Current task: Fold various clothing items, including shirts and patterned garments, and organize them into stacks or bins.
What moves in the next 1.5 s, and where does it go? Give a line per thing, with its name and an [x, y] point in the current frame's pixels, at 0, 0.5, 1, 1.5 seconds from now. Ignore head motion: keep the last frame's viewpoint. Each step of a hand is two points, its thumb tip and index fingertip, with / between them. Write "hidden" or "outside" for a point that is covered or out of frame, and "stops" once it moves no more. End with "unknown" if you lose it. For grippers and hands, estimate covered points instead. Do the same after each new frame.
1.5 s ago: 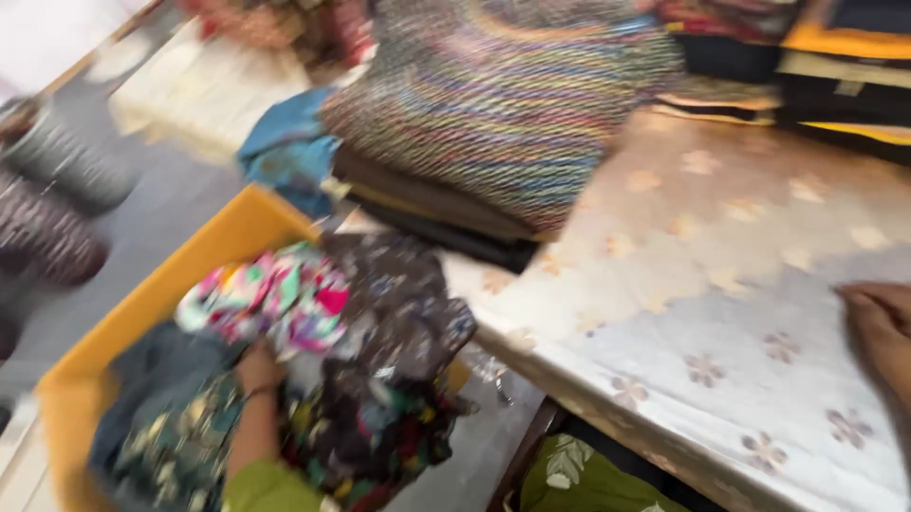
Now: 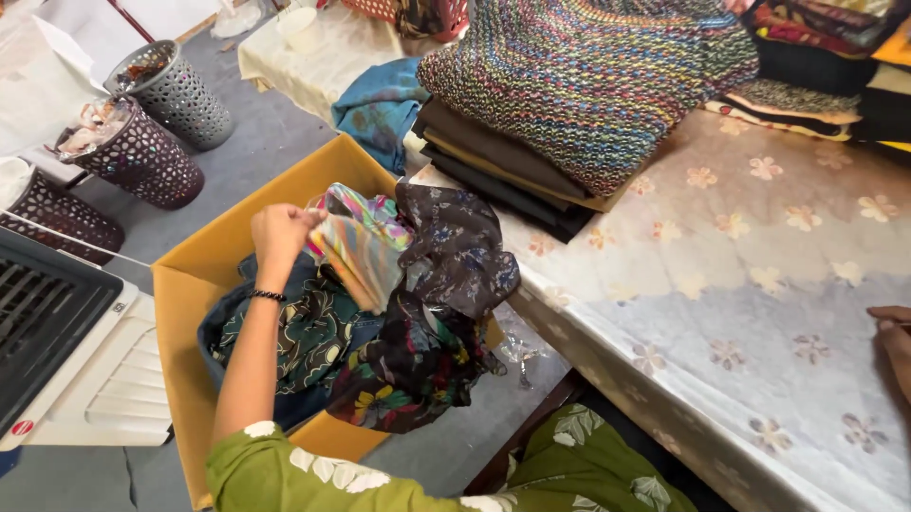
pastel tie-dye garment: [356, 259] [360, 197] [886, 160] [890, 303]
left hand: [323, 213]/[309, 223] [347, 82]/[339, 77] outside [755, 126]/[741, 129]
right hand: [884, 319]/[875, 315] [883, 315]/[879, 306] [881, 339]/[887, 321] outside

